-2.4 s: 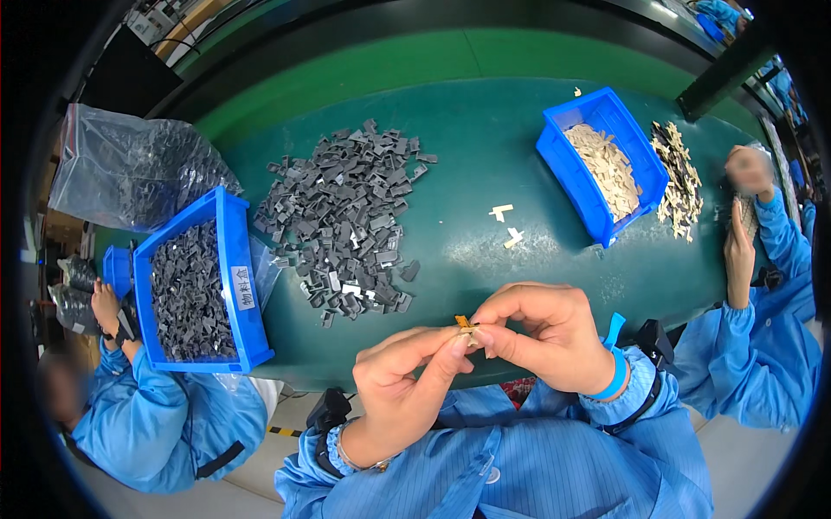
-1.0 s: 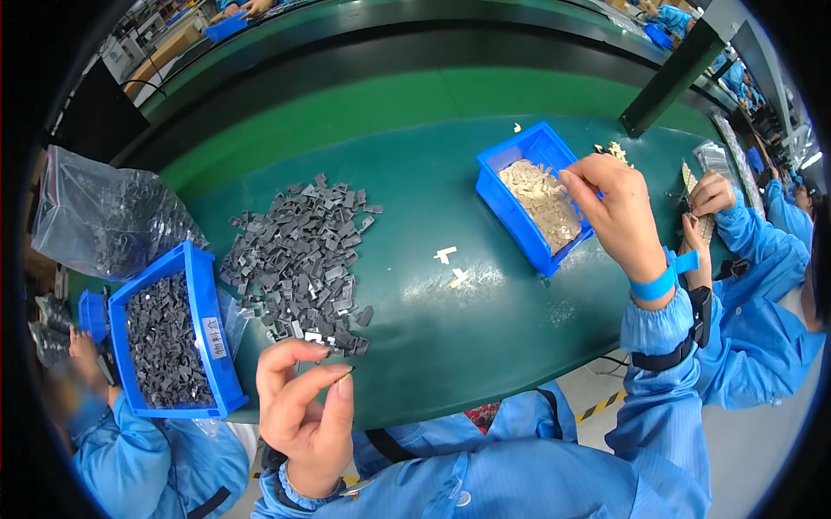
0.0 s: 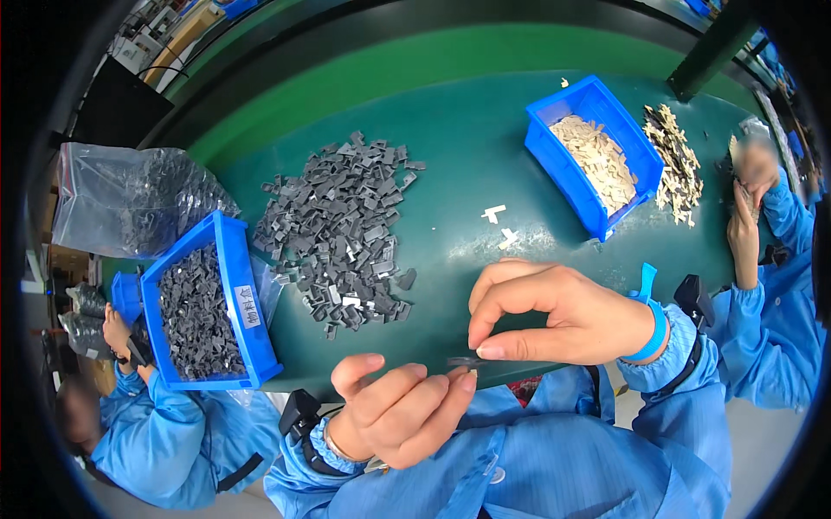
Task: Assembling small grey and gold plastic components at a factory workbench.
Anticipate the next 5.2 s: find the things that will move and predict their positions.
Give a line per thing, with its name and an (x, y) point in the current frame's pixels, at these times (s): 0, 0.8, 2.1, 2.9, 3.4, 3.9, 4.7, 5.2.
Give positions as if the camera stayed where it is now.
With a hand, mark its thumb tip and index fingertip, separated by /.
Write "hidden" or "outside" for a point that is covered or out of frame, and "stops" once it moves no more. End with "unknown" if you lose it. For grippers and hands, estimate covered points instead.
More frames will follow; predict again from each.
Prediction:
T-shaped black and gold adhesive film: (464, 362) (477, 262) (481, 313) (470, 319) (467, 324) (461, 344) (464, 345) (485, 382)
small grey plastic housing: hidden hidden (461, 336) (456, 334) (457, 336) (459, 346) (464, 346) (484, 383)
left hand: (449, 375)/(470, 385) (407, 290)/(401, 274) (449, 356)/(453, 311) (457, 352)/(455, 316) (459, 355)/(457, 319) (456, 361)/(455, 330) (460, 361)/(461, 324) (456, 390)/(471, 373)
right hand: (490, 360)/(486, 346) (487, 276)/(490, 263) (473, 363)/(483, 315) (479, 332)/(483, 322) (475, 335)/(480, 328) (474, 338)/(477, 324) (473, 338)/(474, 340) (485, 400)/(497, 357)

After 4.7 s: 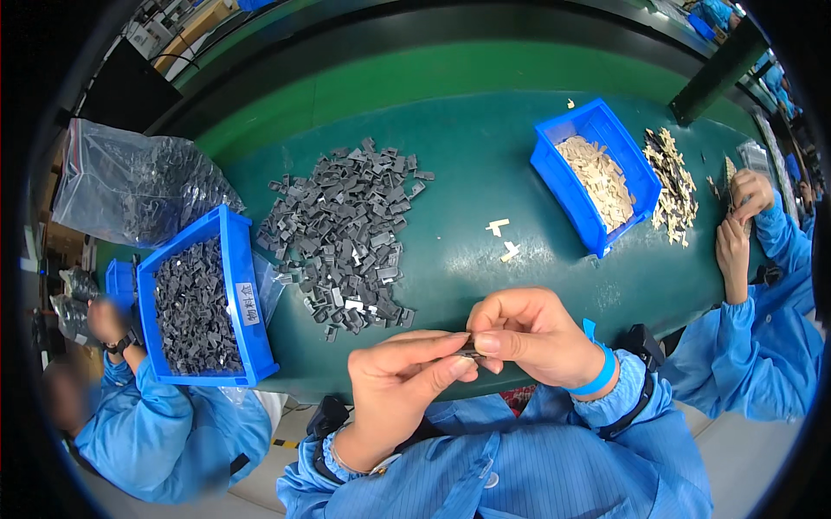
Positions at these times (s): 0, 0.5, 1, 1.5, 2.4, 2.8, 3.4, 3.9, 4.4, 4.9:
T-shaped black and gold adhesive film: (469, 350) (488, 387) hidden hidden hidden hidden hidden hidden hidden hidden
small grey plastic housing: (469, 352) (487, 388) hidden hidden hidden hidden hidden hidden hidden hidden
T-shaped adhesive film with cream backing: (510, 252) (510, 252) (509, 256) (469, 325) (475, 353) (477, 363) (485, 331) (480, 336) (479, 334) (425, 327)
left hand: (464, 366)/(467, 330) (459, 395)/(475, 378) (192, 327)/(173, 298) (481, 368)/(486, 332) (438, 353)/(445, 350) (455, 368)/(462, 363) (464, 341)/(484, 337) (465, 349)/(469, 328) (464, 349)/(465, 331) (402, 342)/(408, 332)
right hand: (479, 343)/(479, 346) (487, 404)/(499, 363) (510, 271)/(514, 250) (495, 348)/(492, 328) (471, 360)/(477, 351) (548, 278)/(552, 270) (520, 330)/(519, 307) (489, 342)/(487, 331) (478, 347)/(477, 332) (608, 193)/(612, 198)

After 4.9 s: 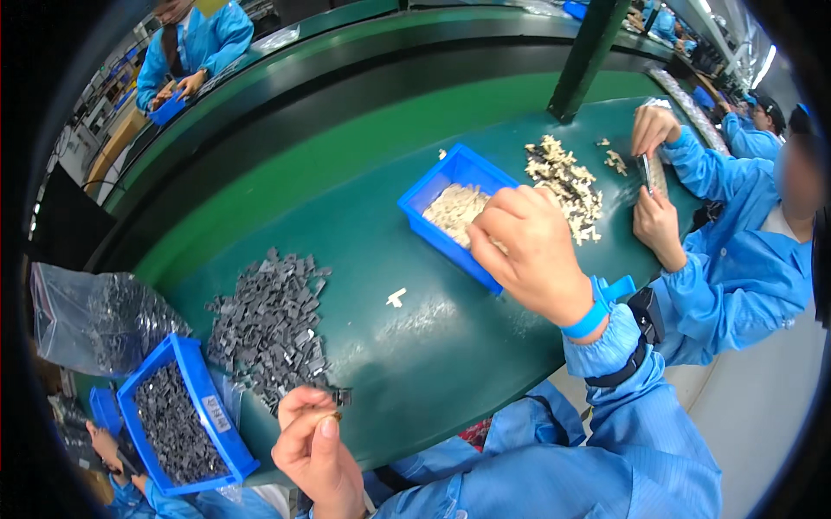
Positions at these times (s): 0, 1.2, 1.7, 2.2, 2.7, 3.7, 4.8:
T-shaped adhesive film with cream backing: (336, 411) (386, 448) (402, 393) (393, 388) (381, 382) (431, 398) (419, 396)
small grey plastic housing: hidden hidden hidden hidden (336, 421) (420, 409) (415, 410)
left hand: (330, 425)/(335, 416) (387, 471)/(393, 465) (386, 418)/(371, 405) (367, 383)/(357, 377) (334, 428)/(328, 400) (413, 426)/(409, 399) (417, 425)/(409, 399)
right hand: (480, 237)/(485, 240) (395, 440)/(394, 435) (414, 382)/(420, 379) (418, 353)/(423, 353) (393, 404)/(390, 382) (439, 409)/(438, 396) (426, 404)/(431, 398)

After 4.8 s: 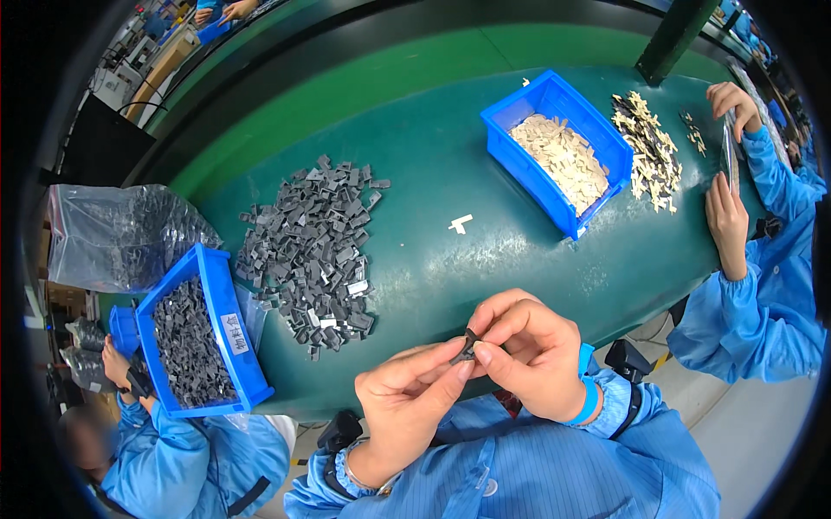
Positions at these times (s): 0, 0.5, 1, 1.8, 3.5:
T-shaped adhesive film with cream backing: (471, 337) (467, 356) (472, 367) (480, 364) hidden
small grey plastic housing: (464, 353) (464, 359) (469, 368) (478, 364) hidden
left hand: (462, 371)/(460, 339) (461, 373)/(460, 346) (469, 380)/(474, 342) (451, 381)/(473, 355) (411, 325)/(396, 298)
right hand: (478, 349)/(485, 342) (472, 348)/(486, 332) (488, 359)/(487, 362) (483, 374)/(497, 358) (413, 314)/(412, 300)

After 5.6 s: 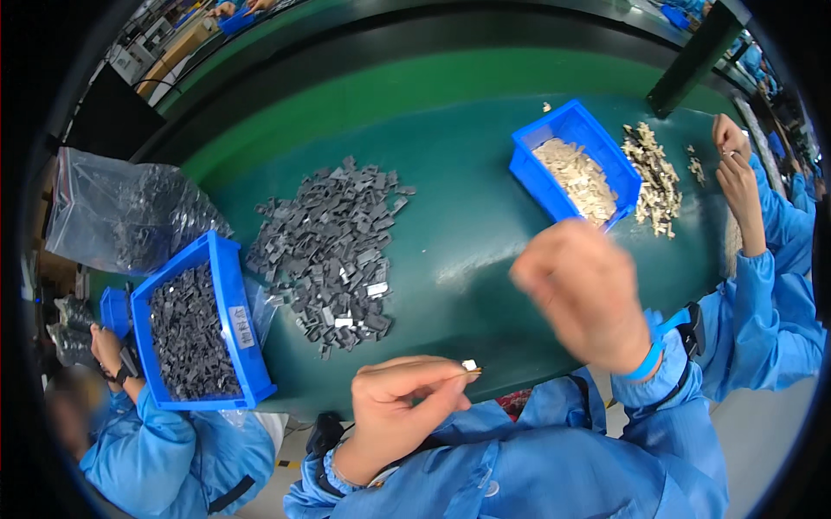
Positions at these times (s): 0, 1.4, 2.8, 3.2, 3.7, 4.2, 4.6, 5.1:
T-shaped adhesive film with cream backing: (471, 370) (454, 340) (443, 365) (447, 370) (457, 280) (454, 281) (474, 275) (497, 312)
small grey plastic housing: hidden hidden hidden hidden hidden hidden (412, 315) (468, 331)
left hand: (457, 381)/(465, 371) (447, 349)/(444, 329) (429, 385)/(444, 389) (434, 387)/(441, 385) (381, 294)/(375, 282) (377, 287)/(373, 277) (401, 310)/(411, 300) (450, 341)/(462, 321)
right hand: (532, 283)/(533, 278) (475, 346)/(471, 333) (481, 349)/(477, 341) (454, 368)/(457, 362) (472, 284)/(470, 282) (469, 285)/(469, 283) (475, 304)/(482, 281) (471, 356)/(502, 312)

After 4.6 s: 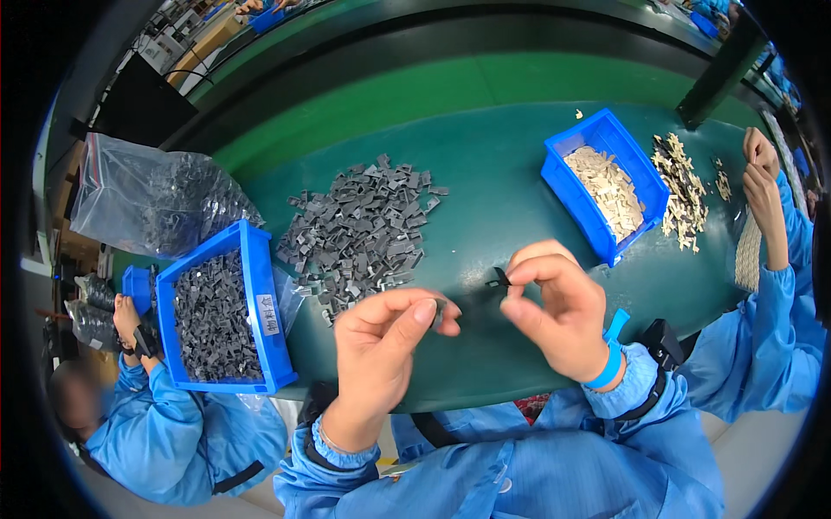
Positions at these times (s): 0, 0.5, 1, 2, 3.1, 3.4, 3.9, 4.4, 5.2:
T-shaped adhesive film with cream backing: (500, 278) (520, 315) (500, 345) (497, 328) (493, 337) (494, 338) (495, 337) (495, 344) (497, 369)
small grey plastic housing: (438, 313) (490, 331) (500, 354) (490, 341) (486, 348) (486, 349) (487, 350) (488, 353) (496, 371)
left hand: (427, 307)/(438, 298) (473, 340)/(485, 321) (492, 369)/(498, 329) unknown
right hand: (499, 305)/(507, 283) (491, 355)/(524, 314) (524, 360)/(521, 333) (507, 342)/(511, 333) (499, 348)/(509, 340) (498, 351)/(509, 342) (496, 351)/(510, 343) (497, 355)/(514, 341) (512, 363)/(514, 366)

